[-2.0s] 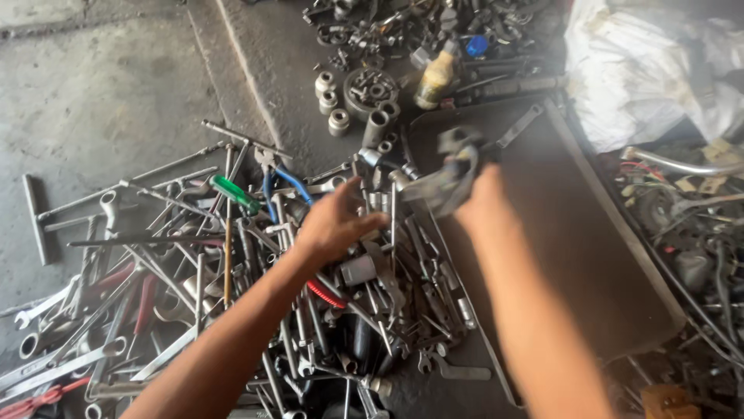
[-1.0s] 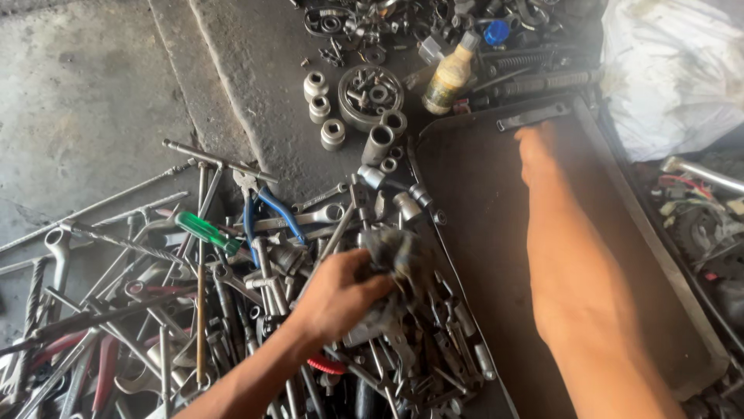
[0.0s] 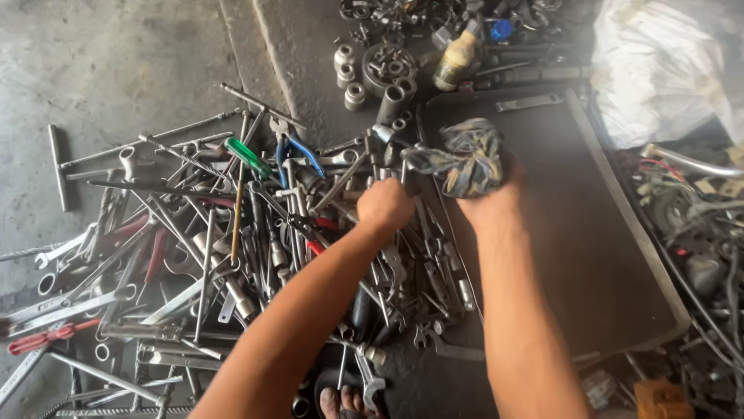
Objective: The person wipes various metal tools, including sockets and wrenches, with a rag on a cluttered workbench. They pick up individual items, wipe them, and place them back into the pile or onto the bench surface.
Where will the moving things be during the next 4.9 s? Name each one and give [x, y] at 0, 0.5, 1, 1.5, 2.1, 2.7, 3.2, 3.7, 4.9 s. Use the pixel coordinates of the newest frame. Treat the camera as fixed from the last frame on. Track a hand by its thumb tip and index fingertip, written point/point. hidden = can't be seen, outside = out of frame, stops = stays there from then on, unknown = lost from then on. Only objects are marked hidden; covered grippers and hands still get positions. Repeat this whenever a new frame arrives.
dirty grey rag: [463, 157] [431, 113] [389, 167] [354, 210] [355, 202] [362, 200] [337, 242] [326, 293] [450, 176]
long thin metal rod: [403, 175] [411, 227] hidden hidden hidden hidden [376, 209] [351, 180] [522, 128]
left hand: [408, 200]/[396, 200] [426, 157]/[420, 160] [371, 149]/[371, 146] [366, 164]/[353, 158] [343, 167]/[349, 175] [357, 193]/[370, 177] [402, 114]/[410, 106] [365, 42]/[364, 39] [376, 231]/[369, 225]
right hand: [500, 145]/[483, 137] [432, 121]/[422, 117] [344, 165]/[347, 160] [366, 192]/[356, 169] [390, 175]/[370, 166] [390, 181]/[373, 164] [350, 231]/[333, 221] [346, 269]/[323, 273] [496, 165]/[467, 148]

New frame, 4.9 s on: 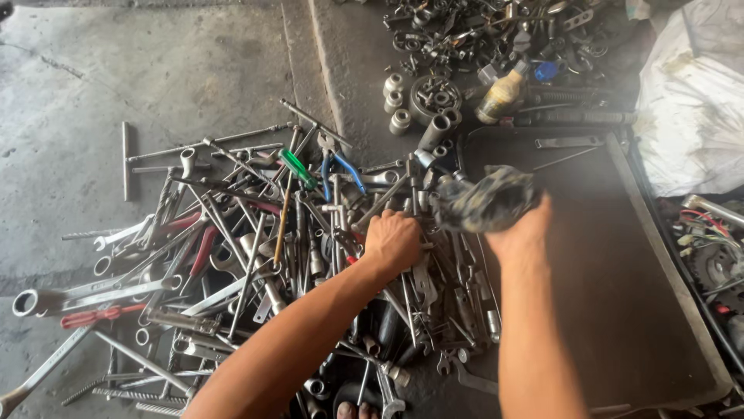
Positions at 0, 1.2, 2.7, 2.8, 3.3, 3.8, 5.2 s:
dirty grey rag: [488, 200] hidden [414, 199] [409, 224] [458, 216] [457, 213] [458, 209]
large wide steel socket: hidden hidden hidden hidden [451, 188] hidden [487, 152]
left hand: [411, 245]/[405, 240] [431, 222]/[435, 194] [435, 211]/[432, 221] [428, 198]/[431, 201] [437, 185]/[434, 190] [449, 213]/[455, 183] [422, 257]/[417, 239]
right hand: [536, 194]/[508, 175] [447, 186]/[423, 187] [442, 207]/[440, 198] [433, 210]/[432, 197] [468, 197]/[442, 183] [462, 199]/[443, 194] [466, 216]/[474, 219]

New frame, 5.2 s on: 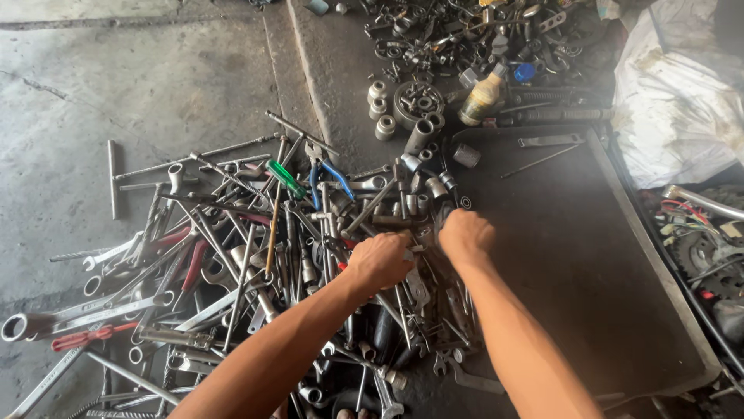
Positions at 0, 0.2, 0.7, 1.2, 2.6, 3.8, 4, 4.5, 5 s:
dirty grey rag: [445, 216] [470, 219] [491, 213] [420, 208] [442, 184] [461, 247] [512, 172] [426, 178] [376, 165]
small flat wrench: hidden hidden [412, 200] hidden hidden hidden hidden [498, 148] [498, 148]
left hand: [412, 265]/[406, 247] [433, 250]/[423, 244] [392, 212]/[393, 228] [420, 221]/[418, 223] [429, 180]/[418, 199] [412, 244]/[434, 213] [407, 246]/[418, 213] [409, 200]/[397, 194] [387, 176]/[382, 200]
right hand: [453, 223]/[461, 225] [481, 199]/[476, 199] [519, 193]/[525, 185] [437, 190]/[435, 211] [450, 176]/[408, 176] [487, 205]/[469, 204] [542, 157]/[519, 152] [454, 169]/[420, 174] [447, 265]/[449, 253]

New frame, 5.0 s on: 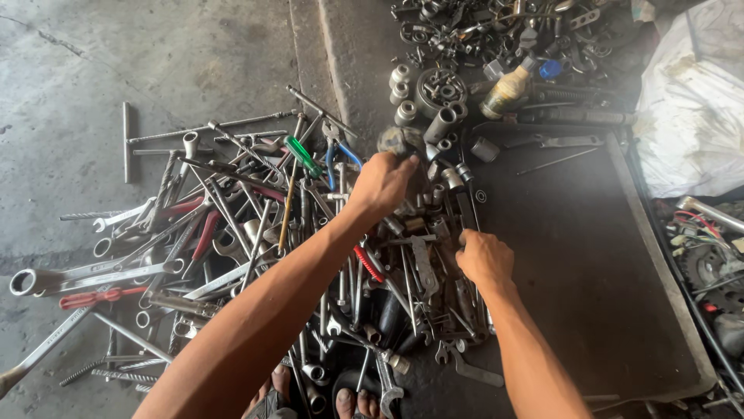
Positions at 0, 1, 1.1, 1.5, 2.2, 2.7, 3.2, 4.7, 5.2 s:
dirty grey rag: [401, 145] [403, 176] [400, 170] [384, 157] [403, 203] [375, 194] [395, 145] [470, 153] [462, 163]
short steel rod: hidden [415, 207] [416, 204] [433, 194] [446, 209] [453, 218] [523, 138] stops
left hand: [412, 158]/[403, 182] [409, 169]/[408, 181] [412, 170]/[408, 183] [382, 160]/[382, 158] [410, 225]/[409, 219] [392, 197]/[391, 194] [401, 176]/[410, 158] [465, 175]/[471, 102] [435, 166]/[452, 147]
right hand: [458, 254]/[461, 241] [421, 219]/[422, 218] [428, 220]/[427, 220] [453, 215]/[447, 221] [436, 205]/[434, 207] [477, 215]/[479, 218] [466, 191]/[462, 185] [510, 160]/[496, 160] [438, 252]/[447, 236]

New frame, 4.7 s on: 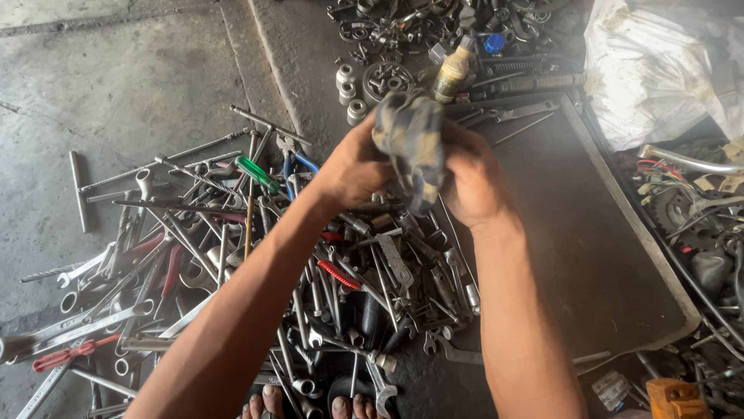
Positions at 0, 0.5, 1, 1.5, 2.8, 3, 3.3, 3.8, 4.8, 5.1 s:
dirty grey rag: [410, 142] [411, 153] [390, 192] [398, 176] [384, 205] [382, 207] [340, 184] [355, 170] [369, 177] [378, 200]
slim deep socket: hidden hidden hidden hidden hidden hidden [459, 209] [468, 102] stops
left hand: [409, 165]/[404, 92] [384, 161]/[400, 138] [390, 210]/[394, 179] [396, 178]/[389, 185] [382, 210]/[376, 209] [380, 196]/[376, 215] [347, 170]/[345, 187] [352, 154]/[355, 169] [377, 184]/[365, 160] [375, 184]/[376, 206]
right hand: [449, 143]/[436, 145] [414, 242]/[420, 225] [407, 191]/[407, 185] [418, 184]/[412, 211] [404, 189]/[403, 197] [404, 206]/[388, 211] [470, 199]/[459, 207] [429, 210]/[429, 197] [367, 220]/[362, 225] [373, 236]/[367, 242]

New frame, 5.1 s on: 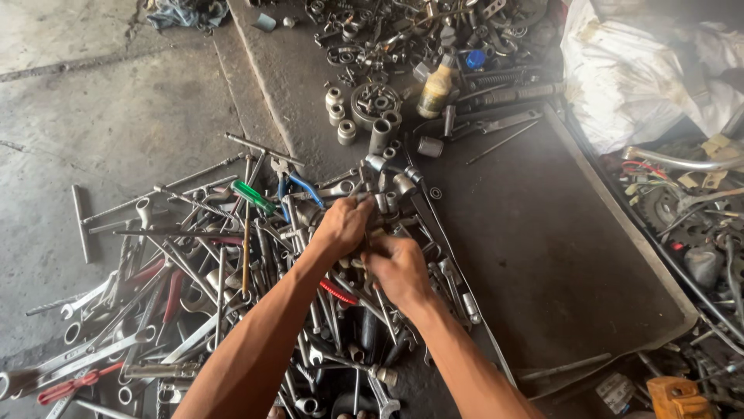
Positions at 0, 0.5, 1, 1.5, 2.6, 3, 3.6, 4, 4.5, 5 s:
dirty grey rag: [370, 212] [371, 203] [387, 176] [358, 205] [361, 202] [371, 201] [364, 223] [356, 217] [361, 219] [362, 216]
short socket extension bar: hidden [399, 176] [407, 165] [437, 216] [463, 146] stops
small metal bit: hidden hidden hidden hidden [424, 187] [381, 194] [423, 197] [442, 135] stops
left hand: [366, 197]/[369, 218] [357, 184]/[372, 187] [389, 195]/[370, 190] [362, 208]/[346, 199] [358, 194]/[361, 202] [374, 206]/[374, 210] [362, 230]/[357, 244] [363, 218]/[353, 229] [362, 213]/[358, 216] [369, 220]/[372, 205]
right hand: [366, 248]/[360, 254] [386, 200]/[386, 193] [395, 177]/[391, 175] [440, 194]/[440, 199] [424, 195]/[425, 196] [382, 197]/[373, 195] [434, 189]/[429, 195] [432, 179]/[428, 180] [446, 250]/[450, 246] [369, 225]/[372, 243]

